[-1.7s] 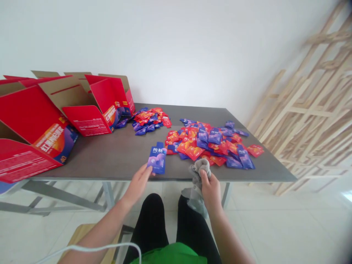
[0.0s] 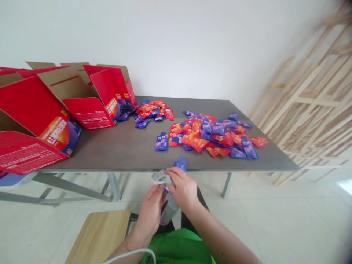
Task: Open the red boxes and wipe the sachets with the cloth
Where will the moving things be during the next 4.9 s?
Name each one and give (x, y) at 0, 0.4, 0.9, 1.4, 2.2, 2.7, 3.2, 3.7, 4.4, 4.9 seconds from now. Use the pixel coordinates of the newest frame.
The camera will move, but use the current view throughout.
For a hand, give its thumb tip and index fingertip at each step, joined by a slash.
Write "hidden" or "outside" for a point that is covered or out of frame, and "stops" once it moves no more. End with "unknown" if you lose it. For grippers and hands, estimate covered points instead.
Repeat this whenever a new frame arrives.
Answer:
grey cloth: (166, 192) (186, 222) (192, 238) (172, 218) (194, 193) (195, 204) (202, 189) (193, 164) (185, 169) (199, 183)
blue sachet: (176, 172) (183, 192) (185, 208) (180, 207) (172, 206) (136, 160) (150, 146) stops
blue sachet: hidden hidden hidden hidden hidden hidden (143, 124) (143, 122) (170, 159) (179, 176)
left hand: (166, 185)/(172, 182) (173, 216)/(181, 202) (180, 226)/(180, 236) unknown
right hand: (168, 179)/(164, 174) (189, 192)/(183, 191) (192, 196)/(187, 197) (175, 218)/(170, 211) (195, 185)/(194, 186) (199, 189)/(195, 194) (206, 173)/(202, 176) (191, 148)/(192, 155) (186, 166)/(185, 160) (202, 163)/(198, 165)

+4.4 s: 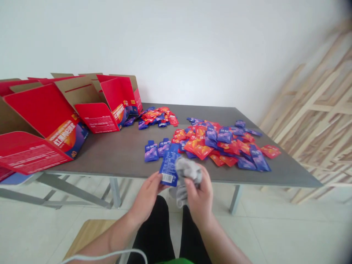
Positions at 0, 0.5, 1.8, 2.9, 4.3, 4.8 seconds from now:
grey cloth: (186, 177) (202, 195) (202, 176) (201, 175) (201, 213) (190, 240)
blue sachet: (171, 166) (179, 186) (193, 216) (158, 151) stops
blue sachet: hidden hidden hidden (131, 121) (186, 190) (196, 196)
left hand: (163, 174)/(170, 174) (173, 196)/(181, 190) (181, 230)/(176, 251) (137, 126)/(130, 120) (173, 204)/(180, 194) (180, 213)/(180, 217)
right hand: (187, 175)/(186, 167) (206, 173)/(201, 174) (200, 178)/(198, 179) (202, 161)/(203, 166) (203, 172)/(200, 178) (199, 186)/(191, 191)

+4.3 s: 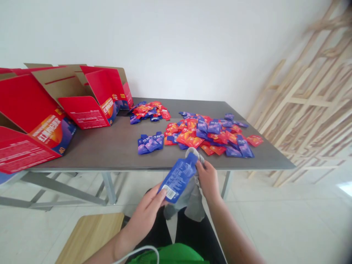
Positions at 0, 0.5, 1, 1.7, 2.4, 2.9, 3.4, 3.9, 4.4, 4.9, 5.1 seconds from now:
grey cloth: (193, 197) (182, 217) (169, 199) (195, 175) (193, 162) (193, 167) (164, 202) (190, 212) (194, 233) (169, 215) (179, 196)
blue sachet: (179, 178) (188, 182) (183, 172) (162, 132) stops
blue sachet: hidden hidden hidden hidden (131, 118) (122, 129) (173, 176) (180, 189) (184, 200) (181, 205) (181, 207)
left hand: (166, 190)/(173, 181) (173, 196)/(173, 200) (174, 197)/(179, 201) (164, 150)/(163, 158) (142, 121)/(133, 116) (125, 133)/(127, 130) (170, 201)/(174, 198) (178, 213)/(181, 193) (178, 216)/(182, 220) unknown
right hand: (194, 161)/(192, 166) (190, 171)/(183, 177) (171, 193)/(167, 187) (199, 163)/(196, 167) (194, 152)/(195, 156) (195, 150)/(196, 156) (161, 196)/(157, 191) (195, 186)/(189, 188) (200, 184)/(194, 186) (175, 212)/(168, 206) (188, 194)/(183, 189)

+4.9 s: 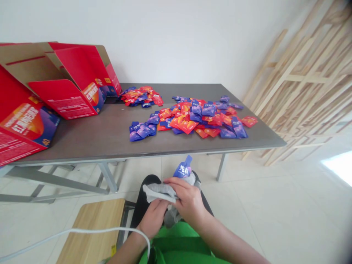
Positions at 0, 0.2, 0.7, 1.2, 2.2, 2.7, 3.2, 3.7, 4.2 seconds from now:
grey cloth: (164, 195) (173, 178) (185, 172) (193, 162) (188, 144) (183, 142) (189, 168) (179, 207) (159, 183)
blue sachet: (177, 186) (176, 188) (177, 188) (151, 126) stops
blue sachet: hidden hidden hidden hidden (138, 104) (151, 141) (159, 162) (176, 169) (178, 161)
right hand: (169, 193)/(162, 188) (182, 176)/(177, 172) (187, 168)/(185, 172) (198, 149)/(194, 156) (189, 135)/(190, 143) (181, 145)/(179, 142) (191, 149)/(187, 155) (182, 158)/(177, 158) (172, 183)/(158, 179)

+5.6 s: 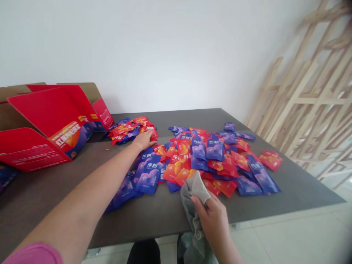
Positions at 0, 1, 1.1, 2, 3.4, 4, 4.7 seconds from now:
grey cloth: (194, 202) outside hidden outside outside (187, 219) (182, 210)
red-orange sachet: (151, 134) outside outside outside (154, 156) (155, 167) (155, 167)
left hand: (157, 139)/(155, 133) outside/(138, 242) outside/(134, 252) (136, 262)/(146, 260) (162, 163)/(152, 150) (139, 152)/(134, 140) (131, 139)/(132, 128)
right hand: (193, 196)/(192, 202) outside outside outside outside (194, 204)/(186, 198) (191, 205)/(184, 202)

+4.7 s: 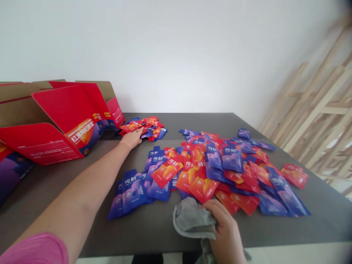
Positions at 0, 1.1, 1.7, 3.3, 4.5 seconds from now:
grey cloth: (195, 222) (202, 229) outside outside outside
red-orange sachet: hidden hidden (159, 237) outside (146, 185)
bunch of red and blue sachets: (132, 131) (107, 173) stops
right hand: (205, 217)/(197, 213) (208, 215)/(199, 205) outside outside (209, 257)/(203, 241)

